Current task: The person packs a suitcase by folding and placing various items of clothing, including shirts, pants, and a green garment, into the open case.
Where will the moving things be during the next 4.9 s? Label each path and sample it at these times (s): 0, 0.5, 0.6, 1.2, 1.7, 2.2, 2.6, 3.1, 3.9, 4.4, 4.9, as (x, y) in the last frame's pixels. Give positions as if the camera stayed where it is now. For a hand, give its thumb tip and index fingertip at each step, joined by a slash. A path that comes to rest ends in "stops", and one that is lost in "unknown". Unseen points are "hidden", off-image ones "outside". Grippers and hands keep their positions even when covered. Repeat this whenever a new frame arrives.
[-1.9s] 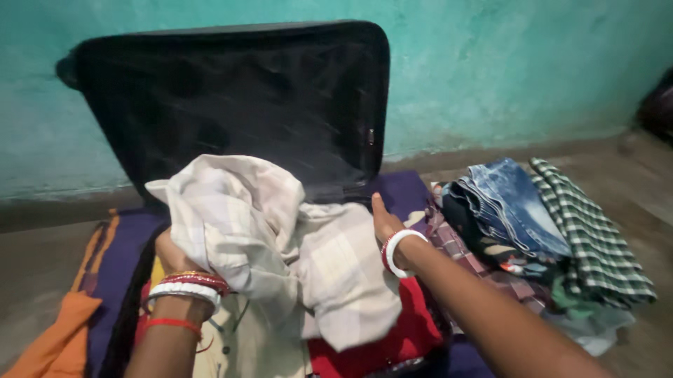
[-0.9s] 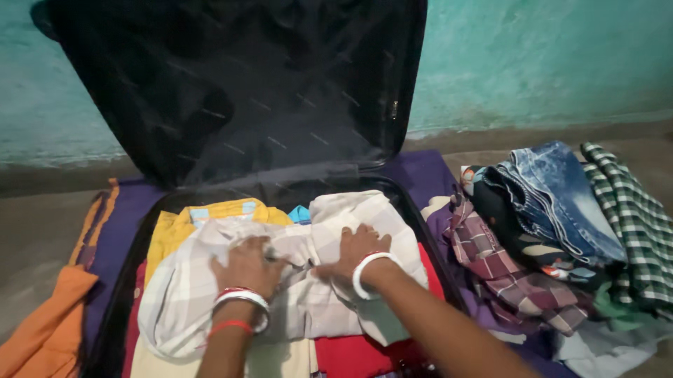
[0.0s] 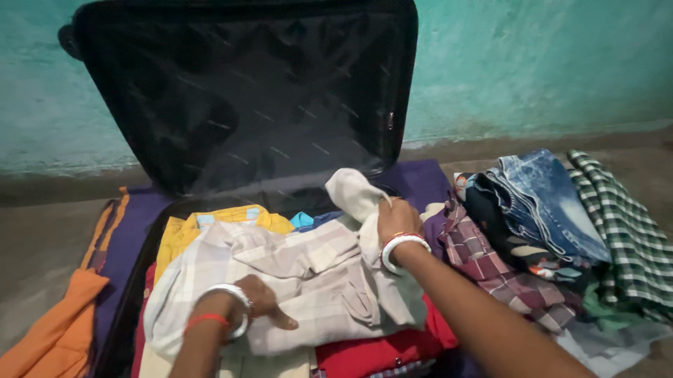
white pale plaid shirt: (294, 275) (281, 293) (281, 294) (290, 287) (287, 278) (280, 278) (283, 273) (315, 272) (329, 274) (306, 288) (291, 286)
left hand: (285, 327)/(264, 312) (240, 353)/(227, 334) (253, 352)/(242, 332) (262, 333)/(253, 317) (376, 280)/(342, 246) (346, 256)/(329, 213) (362, 259)/(350, 219) (340, 190)/(338, 191) (336, 226)/(341, 217) (330, 180)/(347, 207) (299, 269)/(269, 253)
right hand: (384, 201)/(386, 207) (337, 277)/(353, 245) (332, 306)/(348, 245) (399, 206)/(407, 211) (414, 202)/(408, 213) (419, 209)/(402, 215) (415, 209)/(401, 215) (431, 198)/(418, 202) (469, 162)/(455, 180) (360, 227)/(343, 211) (374, 249)/(400, 228)

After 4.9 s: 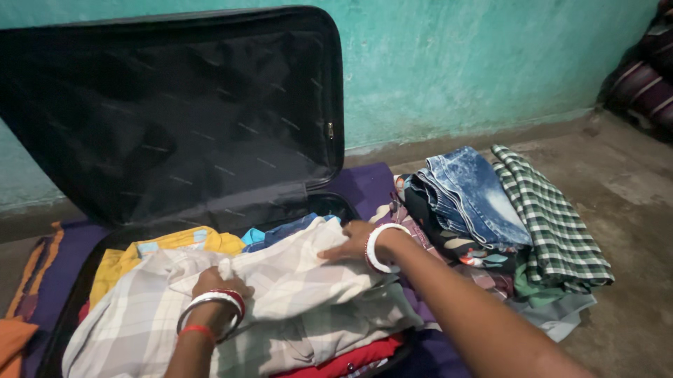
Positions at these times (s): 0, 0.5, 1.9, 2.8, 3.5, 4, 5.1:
white pale plaid shirt: (244, 305) (228, 302) (230, 307) (223, 311) (213, 311) (262, 290) (233, 308)
left hand: (252, 287)/(221, 274) (275, 308)/(246, 282) (243, 275)/(246, 273) (250, 288)/(246, 301) (252, 287)/(236, 282) (300, 308)/(289, 286) (184, 296)/(173, 300)
right hand: (322, 257)/(348, 233) (317, 254)/(336, 245) (282, 305)/(274, 255) (290, 204)/(294, 210) (267, 294)/(304, 264) (312, 251)/(322, 228) (254, 291)/(278, 277)

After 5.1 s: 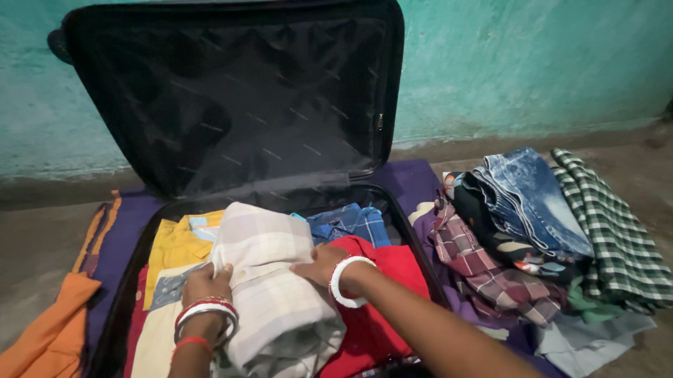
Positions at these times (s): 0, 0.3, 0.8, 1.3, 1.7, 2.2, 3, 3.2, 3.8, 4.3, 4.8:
white pale plaid shirt: (273, 283) (275, 286) (269, 288) (269, 289) (267, 249) (290, 243) (322, 190) (330, 194) (272, 209) (294, 228) (258, 198)
left hand: (229, 266)/(218, 268) (244, 251)/(205, 271) (268, 267)/(207, 293) (228, 257)/(219, 283) (203, 228)/(219, 243) (227, 215)/(245, 221) (280, 175)/(296, 199) (284, 192)/(254, 217) (172, 218)/(205, 187) (260, 208)/(278, 201) (217, 201)/(232, 182)
right hand: (296, 269)/(318, 259) (289, 269)/(313, 253) (285, 266)/(318, 245) (286, 262)/(311, 271) (312, 193)/(289, 210) (311, 215)/(297, 227) (353, 180)/(347, 156) (351, 183)/(347, 153) (311, 203)/(305, 189) (323, 201)/(312, 181) (363, 166)/(329, 199)

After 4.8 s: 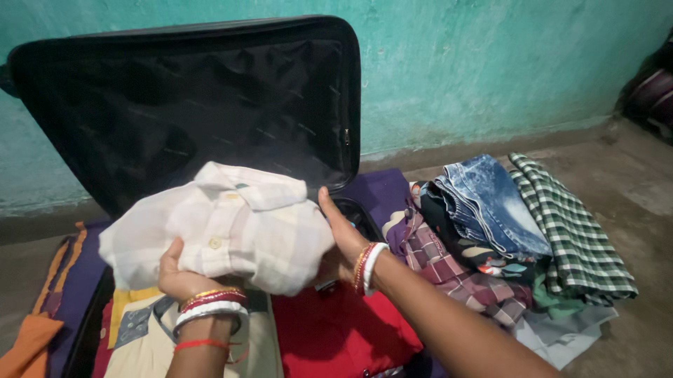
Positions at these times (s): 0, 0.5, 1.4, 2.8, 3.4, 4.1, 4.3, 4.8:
white pale plaid shirt: (221, 231) (196, 231) (219, 213) (432, 167) (527, 196) (521, 193) (511, 199) (514, 200)
left hand: (176, 239)/(194, 216) (150, 242)/(175, 209) (172, 222)/(191, 199) (389, 116)/(384, 116) (543, 198)/(472, 149) (516, 213)/(486, 157) (509, 218)/(472, 168) (506, 206)/(470, 171)
right hand: (323, 191)/(296, 223) (301, 212)/(283, 219) (343, 194)/(333, 218) (488, 160)/(478, 152) (578, 191)/(574, 211) (573, 202)/(584, 205) (558, 207)/(555, 202) (576, 186)/(620, 180)

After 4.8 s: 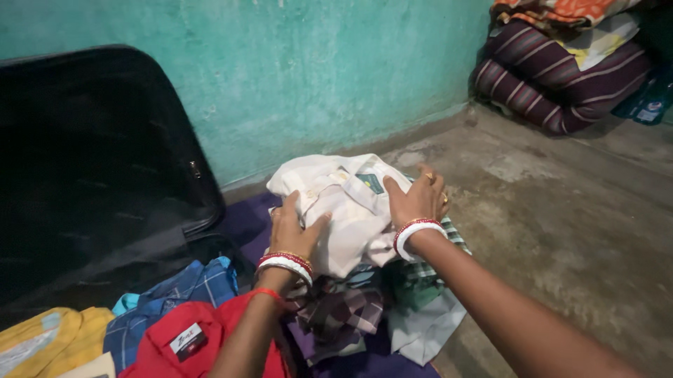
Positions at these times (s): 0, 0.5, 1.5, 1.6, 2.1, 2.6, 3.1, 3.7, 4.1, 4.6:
white pale plaid shirt: (342, 208) (368, 199) stops
cream shirt with grey-blue yoke: (93, 369) (93, 369) (93, 369) (93, 369) (93, 369) (93, 369) outside outside outside outside
left hand: (328, 218)/(294, 189) (228, 239)/(216, 226) outside outside outside outside outside outside outside outside/(2, 324)
right hand: (386, 184)/(423, 170) (319, 181)/(339, 152) (85, 377)/(79, 350) outside/(80, 361) outside/(90, 367) outside/(80, 360) outside outside outside outside

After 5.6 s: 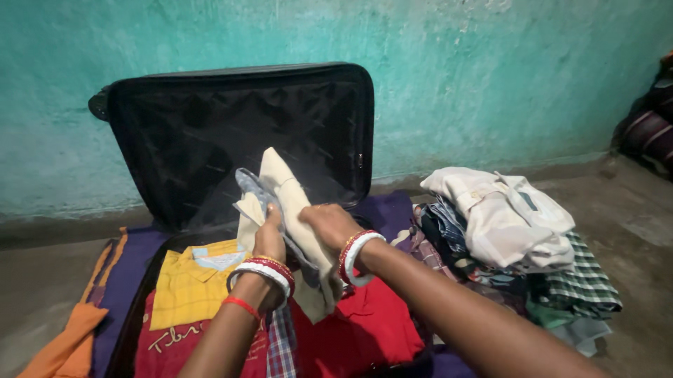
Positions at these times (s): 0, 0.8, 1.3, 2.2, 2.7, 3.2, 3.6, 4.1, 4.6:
cream shirt with grey-blue yoke: (286, 226) (293, 255) (284, 270) (278, 300) (264, 299) (256, 305) (248, 304) (238, 327) (236, 321)
left hand: (268, 203)/(286, 213) (239, 247)/(223, 242) (216, 259)/(198, 255) (296, 285)/(290, 274) (296, 229)/(303, 248) (253, 266)/(252, 274) (214, 295)/(207, 290) (200, 343)/(175, 327) (239, 323)/(220, 298)
right hand: (295, 214)/(295, 228) (365, 208)/(363, 222) (373, 225)/(378, 238) (365, 256)/(383, 254) (307, 249)/(319, 249) (263, 273)/(259, 283) (292, 268)/(290, 267) (282, 305)/(295, 305) (262, 301)/(268, 308)

